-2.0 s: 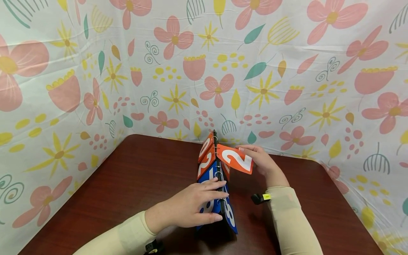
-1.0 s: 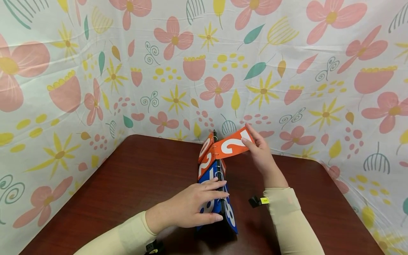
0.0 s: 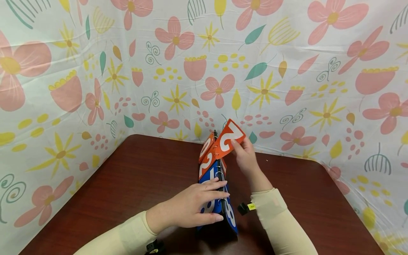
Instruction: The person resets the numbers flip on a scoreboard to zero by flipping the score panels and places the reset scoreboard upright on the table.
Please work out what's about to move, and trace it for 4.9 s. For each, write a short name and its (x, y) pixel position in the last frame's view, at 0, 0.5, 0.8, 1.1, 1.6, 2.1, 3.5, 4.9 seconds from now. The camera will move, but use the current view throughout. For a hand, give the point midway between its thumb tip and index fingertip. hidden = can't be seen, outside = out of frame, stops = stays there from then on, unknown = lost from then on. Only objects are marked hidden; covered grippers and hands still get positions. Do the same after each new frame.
orange 2/1 score card: (228, 140) (199, 144) (198, 159) (205, 167) stops
orange 1/0 score card: (224, 168) (224, 168) (224, 168) (224, 168) (224, 168) (229, 166) (231, 165) (237, 151)
right hand: (237, 134) (215, 150) (216, 156) (218, 152) (226, 153) (232, 162) (238, 160) (252, 144)

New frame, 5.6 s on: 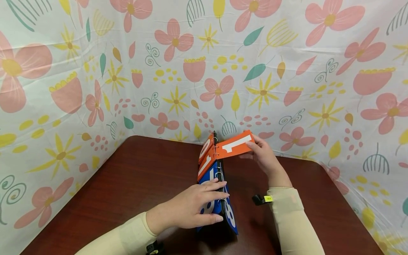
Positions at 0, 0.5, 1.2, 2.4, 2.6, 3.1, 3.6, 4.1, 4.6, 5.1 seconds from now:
orange 1/0 score card: (234, 145) (232, 142) (221, 136) (202, 166) (206, 166) stops
right hand: (250, 137) (240, 141) (223, 146) (217, 155) (217, 153) stops

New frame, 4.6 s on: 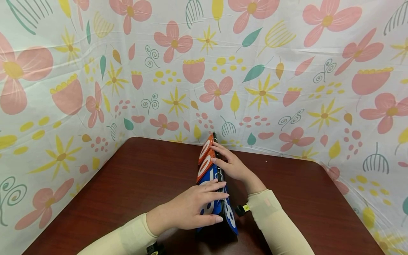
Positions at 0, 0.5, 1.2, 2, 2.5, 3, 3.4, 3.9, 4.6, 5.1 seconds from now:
blue 7/6 score card: hidden hidden hidden hidden (226, 187) (227, 185) (231, 183) (231, 180) (237, 176) (239, 170)

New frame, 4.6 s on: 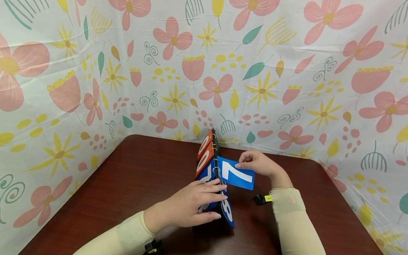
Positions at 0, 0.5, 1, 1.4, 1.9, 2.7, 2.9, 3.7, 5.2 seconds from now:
blue 7/6 score card: (237, 174) (239, 168) (239, 166) (239, 163) (233, 154) (207, 150) (195, 155) (195, 166) (195, 161)
right hand: (245, 166) (255, 159) (259, 157) (259, 155) (246, 142) (219, 158) (215, 159) (211, 163) (212, 169)

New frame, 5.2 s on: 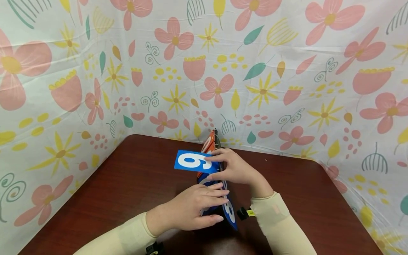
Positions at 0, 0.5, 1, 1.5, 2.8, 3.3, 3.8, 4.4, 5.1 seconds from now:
blue 7/6 score card: (196, 161) (206, 179) stops
blue 6/5 score card: (225, 186) (225, 186) (225, 186) (227, 182) (231, 183) (235, 181) (237, 178) (241, 173) (238, 158)
right hand: (213, 169) (215, 172) (226, 163) (230, 171) (231, 170) (237, 174) (240, 170) (248, 162) (251, 139)

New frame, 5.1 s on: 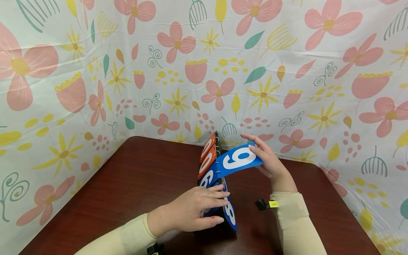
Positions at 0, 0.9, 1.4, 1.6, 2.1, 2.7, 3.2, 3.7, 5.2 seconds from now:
blue 6/5 score card: (238, 159) (231, 156) (226, 150) (223, 150) (199, 155) (197, 162) (197, 167) (206, 179) (207, 179)
right hand: (252, 141) (235, 151) (225, 153) (223, 152) (214, 163) (216, 168) (215, 170) (216, 173) (233, 173)

